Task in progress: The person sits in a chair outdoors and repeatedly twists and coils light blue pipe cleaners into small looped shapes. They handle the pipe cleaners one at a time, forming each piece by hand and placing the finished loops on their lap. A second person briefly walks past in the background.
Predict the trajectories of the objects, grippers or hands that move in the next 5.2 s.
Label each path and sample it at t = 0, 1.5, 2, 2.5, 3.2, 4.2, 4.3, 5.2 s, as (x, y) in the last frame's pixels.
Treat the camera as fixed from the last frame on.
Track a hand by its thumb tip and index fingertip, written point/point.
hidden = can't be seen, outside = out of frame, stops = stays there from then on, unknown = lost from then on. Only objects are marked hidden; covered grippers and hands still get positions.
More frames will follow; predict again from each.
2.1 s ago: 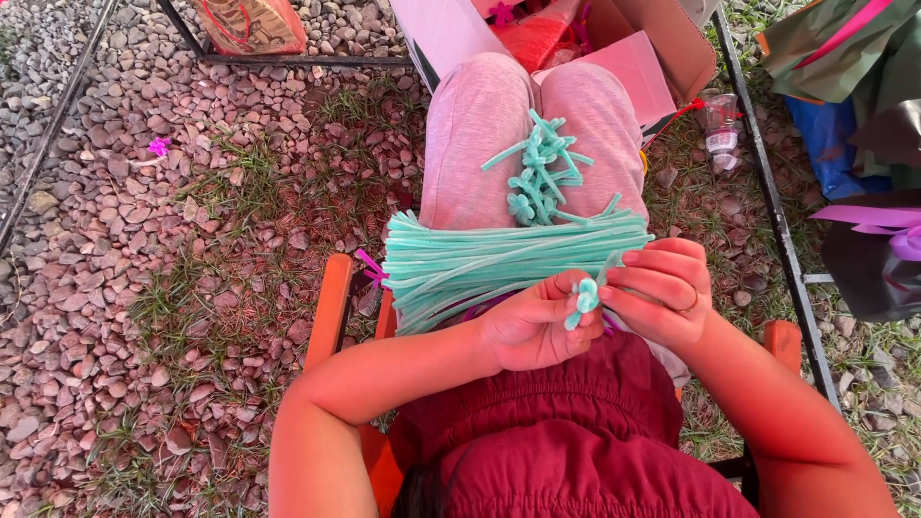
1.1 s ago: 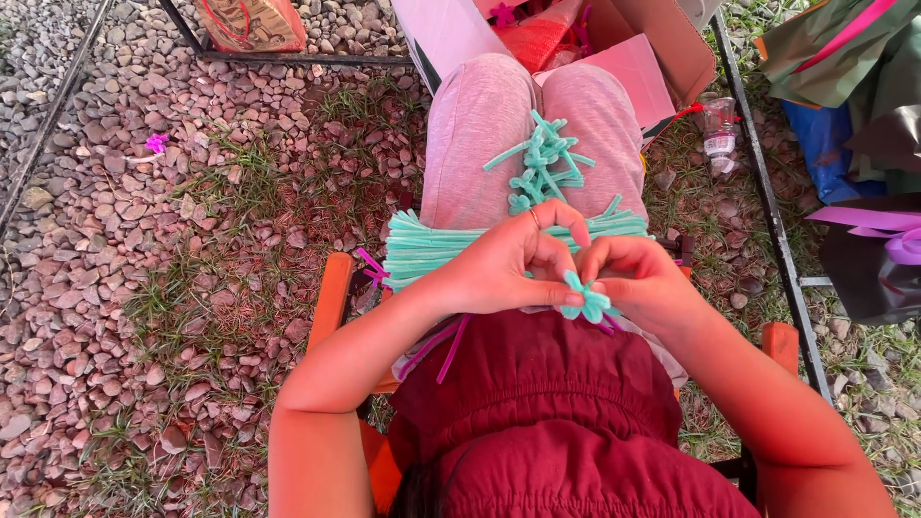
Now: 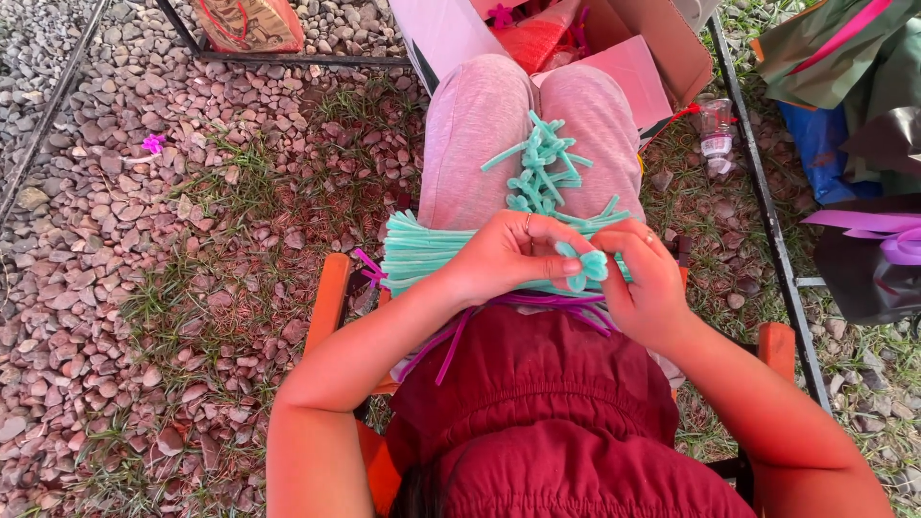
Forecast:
light blue pipe cleaner: (586, 268) (576, 247) (577, 231) (578, 222) (546, 209) hidden hidden hidden
light blue pipe cleaner: hidden hidden hidden hidden hidden (564, 214) (563, 210) (565, 305)
left hand: (579, 271)/(588, 246) (576, 263)/(580, 248) (567, 236)/(568, 230) (540, 220)/(557, 195) (518, 222)/(517, 206) (538, 219)/(543, 216) (533, 221)/(538, 215) (556, 308)/(564, 298)
right hand: (599, 249)/(592, 250) (593, 245)/(597, 253) (581, 244)/(590, 249) (592, 231)/(594, 239) (603, 202)/(604, 170) (607, 215)/(602, 206) (616, 212)/(611, 201) (577, 322)/(579, 322)

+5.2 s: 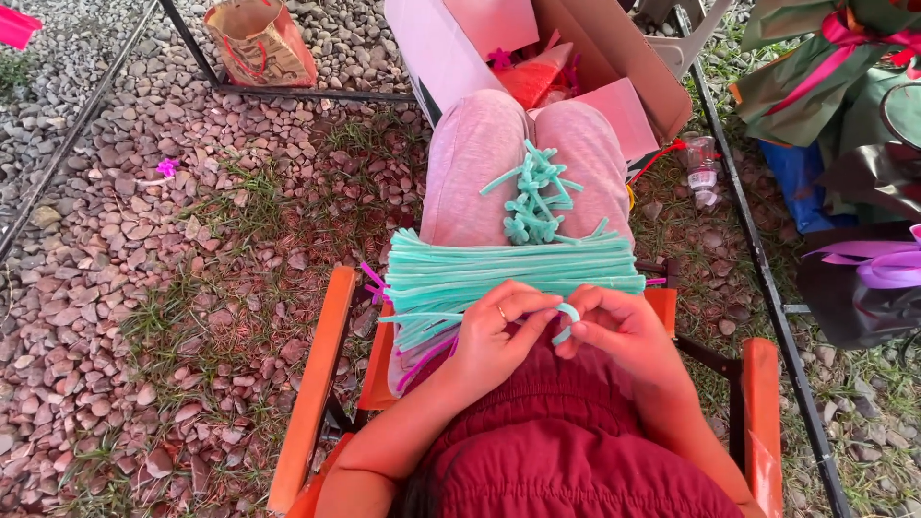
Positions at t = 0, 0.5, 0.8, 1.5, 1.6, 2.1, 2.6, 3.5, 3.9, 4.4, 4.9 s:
light blue pipe cleaner: (561, 309) (571, 309) (569, 305) (559, 302) (559, 302) (585, 294) (546, 323) (527, 210) (525, 210) (525, 202) (530, 200)
left hand: (553, 310)/(560, 300) (563, 319)/(569, 305) (564, 321)/(566, 309) (551, 311)/(547, 316) (553, 311)/(550, 313) (576, 303)/(576, 294) (555, 307)/(554, 304) (537, 222)/(528, 196) (514, 210)/(518, 205) (513, 209)/(513, 203) (522, 217)/(519, 220)
right hand: (573, 328)/(575, 328) (581, 306)/(585, 308) (574, 305)/(579, 310) (567, 306)/(568, 325) (568, 307)/(566, 321) (588, 285)/(592, 296) (558, 297)/(573, 301) (547, 231)/(546, 227) (540, 216)/(533, 216) (551, 198)/(548, 204) (542, 181)/(553, 189)

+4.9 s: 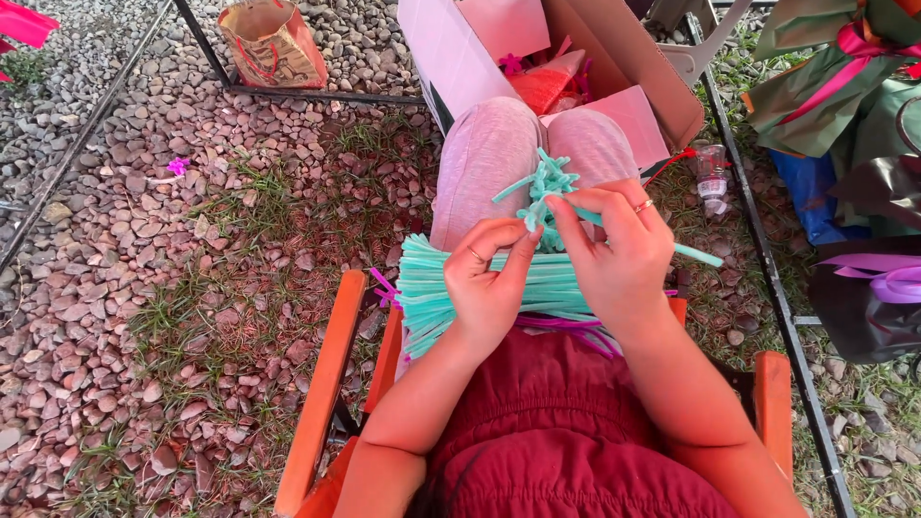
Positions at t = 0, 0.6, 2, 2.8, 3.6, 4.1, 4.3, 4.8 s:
light blue pipe cleaner: (544, 213) (526, 212) (564, 265) (580, 272) (569, 272) (553, 249) (554, 255) (568, 242)
left hand: (536, 229)/(533, 232) (522, 220)/(519, 214) (564, 268)/(564, 266) (570, 289)/(571, 285) (564, 272)/(561, 268) (506, 273)/(515, 205) (547, 269)/(546, 244) (550, 258)/(551, 252)
right hand: (557, 194)/(568, 202) (543, 216)/(530, 217) (590, 250)/(589, 265) (596, 279)/(588, 287) (577, 272)/(583, 263) (570, 254)/(570, 262) (582, 254)/(577, 261) (599, 228)/(599, 237)

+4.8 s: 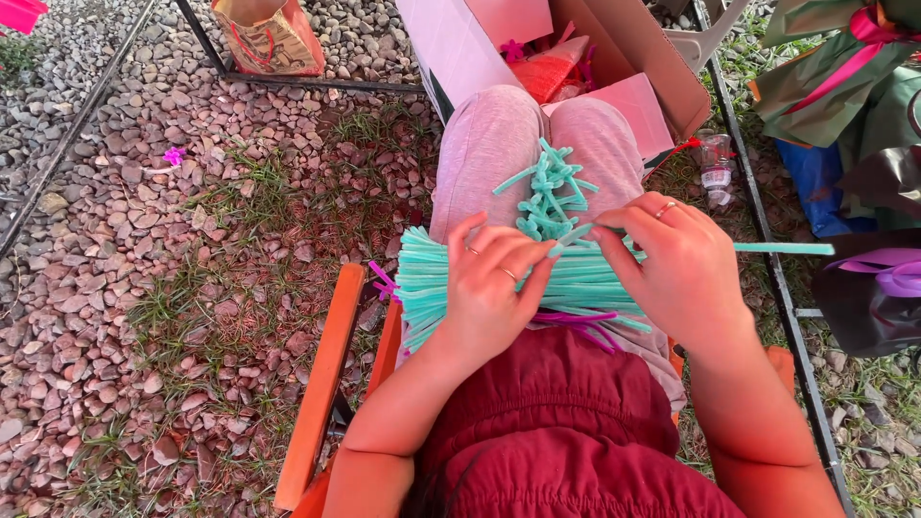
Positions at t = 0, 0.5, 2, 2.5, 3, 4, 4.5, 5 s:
light blue pipe cleaner: (573, 236) (554, 226) (564, 296) (573, 314) (576, 321) (573, 320) (591, 294) (561, 228)
left hand: (554, 253)/(555, 247) (552, 241)/(550, 242) (563, 297)/(555, 285) (571, 319)/(570, 304) (578, 330)/(584, 315) (573, 323)/(576, 311) (577, 300)/(577, 302) (557, 239)/(552, 232)
right hand: (605, 222)/(605, 232) (581, 226)/(560, 215) (593, 293)/(593, 294) (595, 316)/(588, 301) (599, 326)/(588, 323) (604, 314)/(588, 312) (593, 294)/(603, 295) (566, 256)/(565, 252)

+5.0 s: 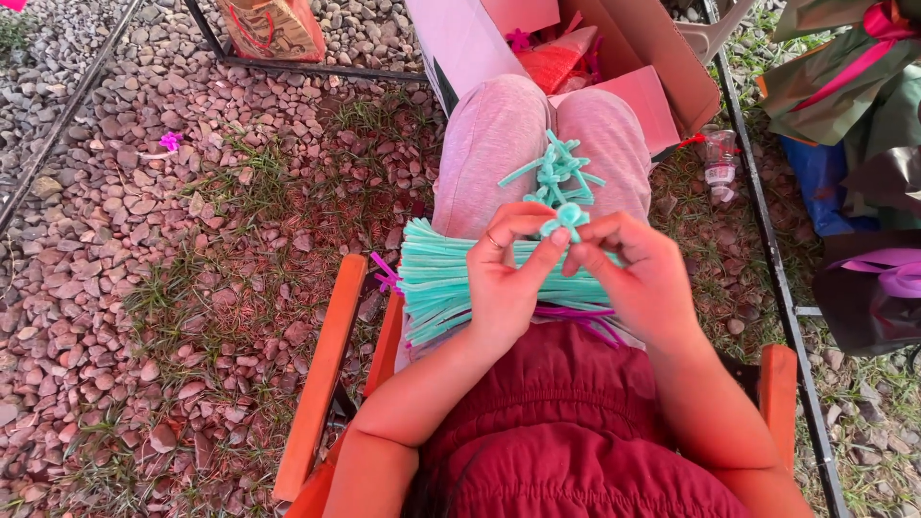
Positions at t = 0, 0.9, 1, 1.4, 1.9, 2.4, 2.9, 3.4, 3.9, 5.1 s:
light blue pipe cleaner: (567, 222) (570, 234) (572, 237) (581, 238) (590, 241) (583, 240) (585, 241) (574, 234) (567, 236) (562, 259)
left hand: (564, 233)/(558, 226) (565, 235)/(556, 228) (569, 239)/(559, 231) (575, 240)/(568, 230) (581, 249)/(570, 234) (592, 260)/(582, 245) (590, 251)/(580, 238) (579, 255)/(569, 234) (571, 248)/(561, 229) (567, 272)/(533, 222)
right hand: (572, 250)/(571, 246) (615, 251)/(602, 240) (617, 251)/(604, 242) (606, 246)/(614, 235) (590, 268)/(602, 257) (593, 265)/(600, 259) (589, 258)/(599, 255) (592, 243)/(585, 253) (600, 252)/(592, 260) (591, 272)/(582, 271)

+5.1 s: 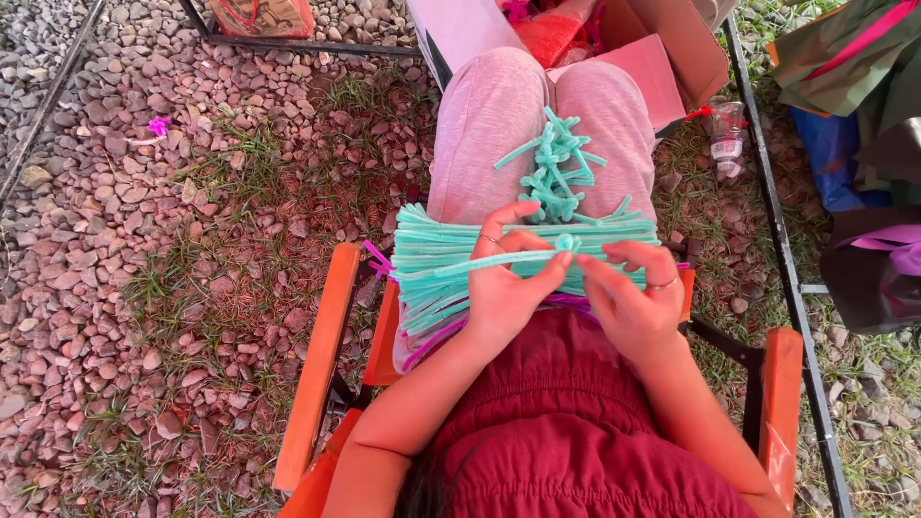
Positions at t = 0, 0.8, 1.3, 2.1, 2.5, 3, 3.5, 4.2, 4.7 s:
light blue pipe cleaner: (561, 248) (557, 276) (559, 269) (570, 300) (565, 296) (543, 293) (552, 276) (548, 288) (549, 269)
left hand: (566, 260)/(531, 209) (565, 283)/(526, 267) (568, 285)/(556, 273) (573, 314)/(564, 310) (563, 311)/(557, 306) (543, 326)/(542, 318) (542, 283)/(539, 279) (553, 310)/(557, 272) (552, 284)/(535, 252)
right hand: (591, 260)/(582, 259) (569, 280)/(570, 281) (590, 276)/(585, 265) (572, 289)/(574, 291) (565, 284)/(566, 286) (558, 282)/(533, 282) (573, 269)/(570, 274) (566, 281)/(557, 290) (575, 266)/(572, 275)

